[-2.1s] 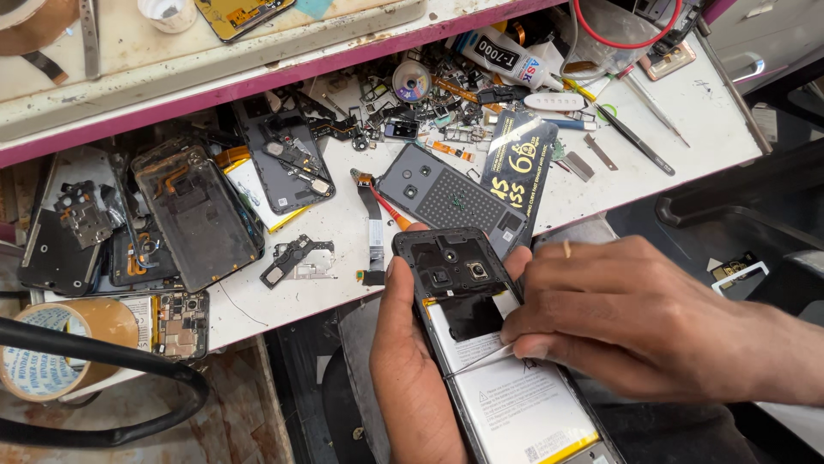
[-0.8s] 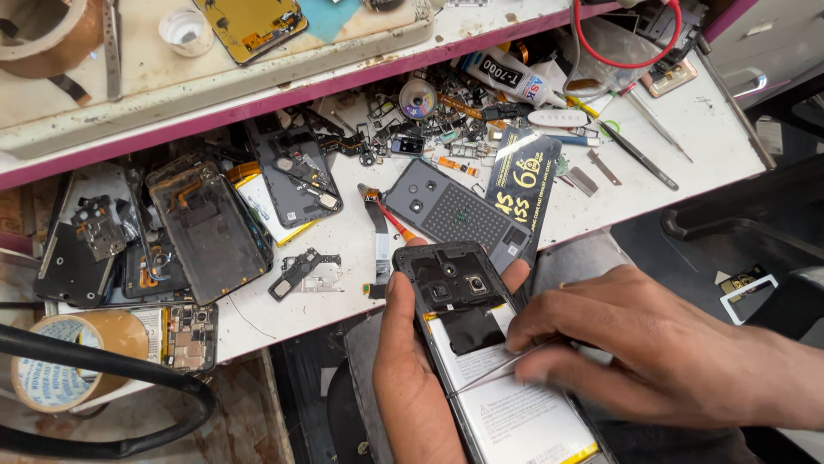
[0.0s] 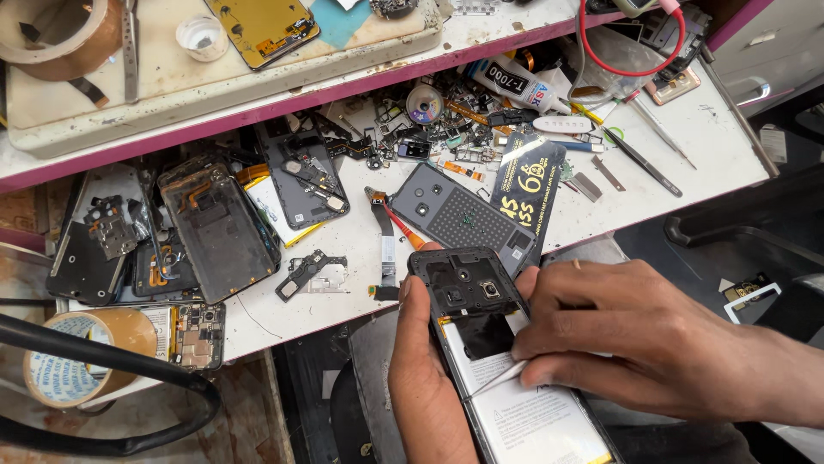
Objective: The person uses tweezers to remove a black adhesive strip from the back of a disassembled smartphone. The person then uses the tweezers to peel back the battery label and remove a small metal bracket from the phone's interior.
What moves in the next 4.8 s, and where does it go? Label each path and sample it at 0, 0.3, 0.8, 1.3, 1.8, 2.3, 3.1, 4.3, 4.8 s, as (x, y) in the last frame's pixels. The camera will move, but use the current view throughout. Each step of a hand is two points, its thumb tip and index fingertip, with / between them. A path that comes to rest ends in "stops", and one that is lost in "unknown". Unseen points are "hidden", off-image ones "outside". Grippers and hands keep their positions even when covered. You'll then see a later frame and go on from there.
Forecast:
left hand: (399, 280)/(466, 258) (396, 282)/(448, 254) (391, 275)/(463, 257) (393, 277)/(462, 254) (391, 278)/(458, 251) (391, 274)/(462, 244) (390, 276)/(456, 250) stops

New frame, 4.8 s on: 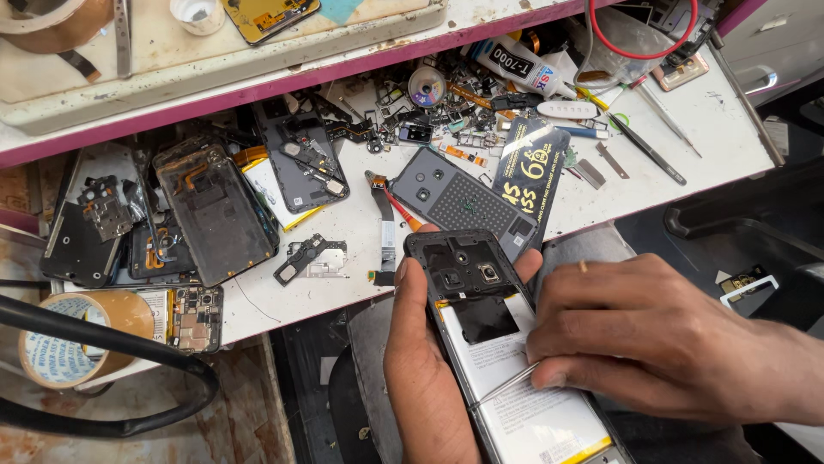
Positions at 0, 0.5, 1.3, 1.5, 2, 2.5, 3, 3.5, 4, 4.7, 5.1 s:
opened smartphone with white battery: (507, 356) (499, 354) (496, 353) (496, 353) (495, 354) (499, 353) (501, 355) (506, 363) (485, 351) (478, 342) (478, 340)
thin silver metal hand tool: (514, 380) (508, 381) (506, 380) (511, 382) (507, 386) (510, 388) (520, 362) hidden hidden hidden hidden
left hand: (397, 270)/(465, 239) (388, 268)/(456, 240) (386, 265)/(456, 237) (387, 265)/(451, 236) (388, 272)/(455, 243) (388, 266)/(456, 239) (399, 267)/(439, 223) (411, 267)/(452, 221) (397, 265)/(435, 225) (396, 271)/(433, 230) (397, 270)/(444, 227)
right hand: (541, 390)/(537, 359) (549, 394)/(543, 359) (544, 383)/(527, 349) (551, 399)/(535, 365) (552, 396)/(538, 367) (547, 389)/(531, 359) (571, 373)/(523, 344) (597, 331)/(585, 332) (657, 90)/(650, 97) (636, 112)/(638, 112) (631, 105)/(638, 105)

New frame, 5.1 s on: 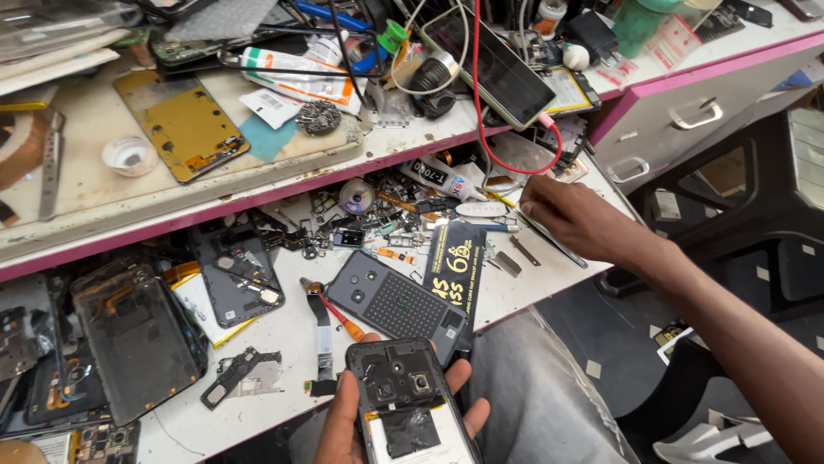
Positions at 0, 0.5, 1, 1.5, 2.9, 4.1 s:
opened smartphone with white battery: (415, 436) (414, 437) (418, 434) (430, 444) outside (434, 460)
left hand: (334, 373)/(375, 327) (337, 377)/(373, 334) (343, 375)/(377, 332) (350, 368)/(384, 327) (355, 387)/(395, 340) (334, 384)/(369, 338)
right hand: (522, 205)/(529, 202) (522, 222)/(525, 223) (534, 227)/(521, 216) (516, 314)/(487, 286) outside outside

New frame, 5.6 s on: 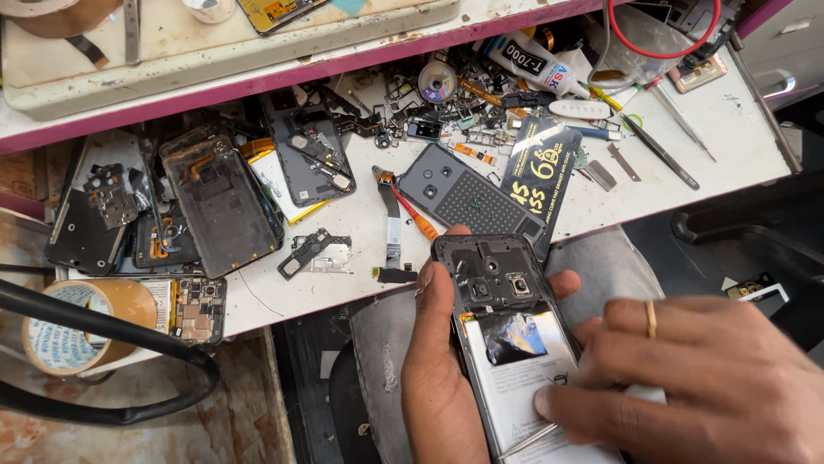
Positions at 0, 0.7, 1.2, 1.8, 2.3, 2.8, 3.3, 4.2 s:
right hand: (587, 453)/(552, 397) (574, 453)/(563, 407) (571, 454)/(559, 407) (572, 451)/(560, 400) (580, 456)/(566, 409) (574, 454)/(566, 409) (560, 454)/(549, 401) (564, 432)/(563, 398)

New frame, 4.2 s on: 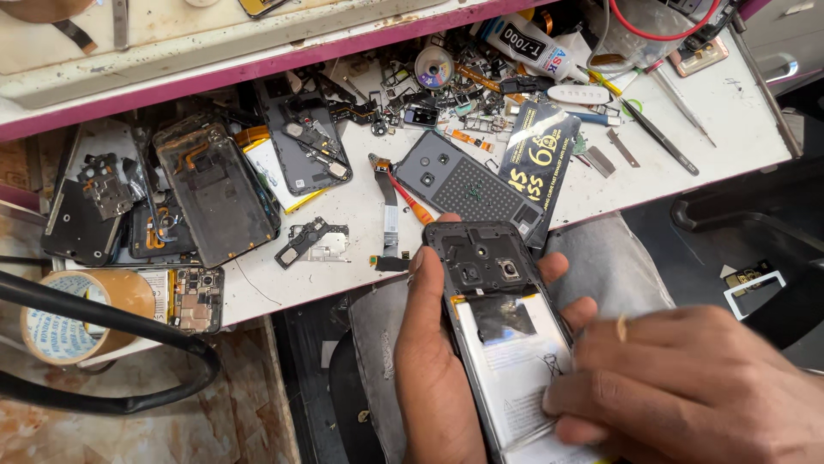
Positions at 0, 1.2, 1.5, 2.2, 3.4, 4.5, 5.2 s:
opened smartphone with white battery: (512, 349) (516, 362) (518, 361) (504, 353) (470, 336) (469, 339) (469, 330)
thin silver metal hand tool: (532, 437) (561, 443) (555, 440) hidden (614, 128) (634, 76) (604, 122)
left hand: (416, 261)/(454, 223) (417, 272)/(455, 224) (418, 270)/(456, 228) (405, 261)/(448, 229) (369, 243)/(436, 219) (377, 254)/(440, 216) (382, 251)/(445, 216)
right hand: (562, 429)/(561, 395) (601, 454)/(567, 410) (604, 453)/(581, 414) (612, 304)/(583, 299) (639, 144)/(640, 133) (670, 80)/(662, 83) (633, 118)/(626, 127)

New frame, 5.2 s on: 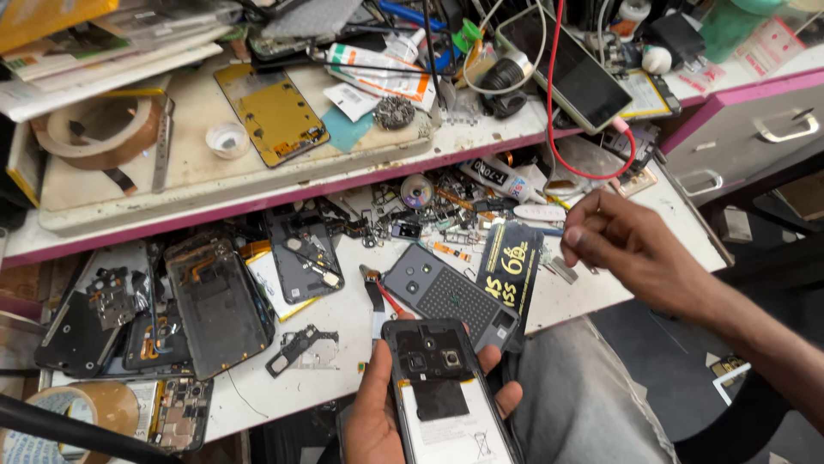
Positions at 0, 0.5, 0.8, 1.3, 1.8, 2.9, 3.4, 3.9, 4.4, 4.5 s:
opened smartphone with white battery: (449, 419) (448, 421) (449, 423) (446, 424) (463, 433) (471, 445) (469, 440) (478, 445) stops
thin silver metal hand tool: (551, 232) (546, 231) hidden hidden hidden outside outside outside outside outside
left hand: (371, 344)/(425, 312) (373, 349)/(418, 310) (375, 349)/(412, 310) (370, 343)/(408, 310) (386, 345)/(431, 320) (392, 359)/(437, 344) (393, 345)/(429, 317) (400, 348)/(462, 338) (396, 350)/(448, 331) (396, 350)/(449, 331)
right hand: (571, 231)/(569, 236) (566, 233)/(564, 237) (583, 216)/(591, 221) (585, 250)/(562, 255) outside/(518, 446) outside outside outside outside outside

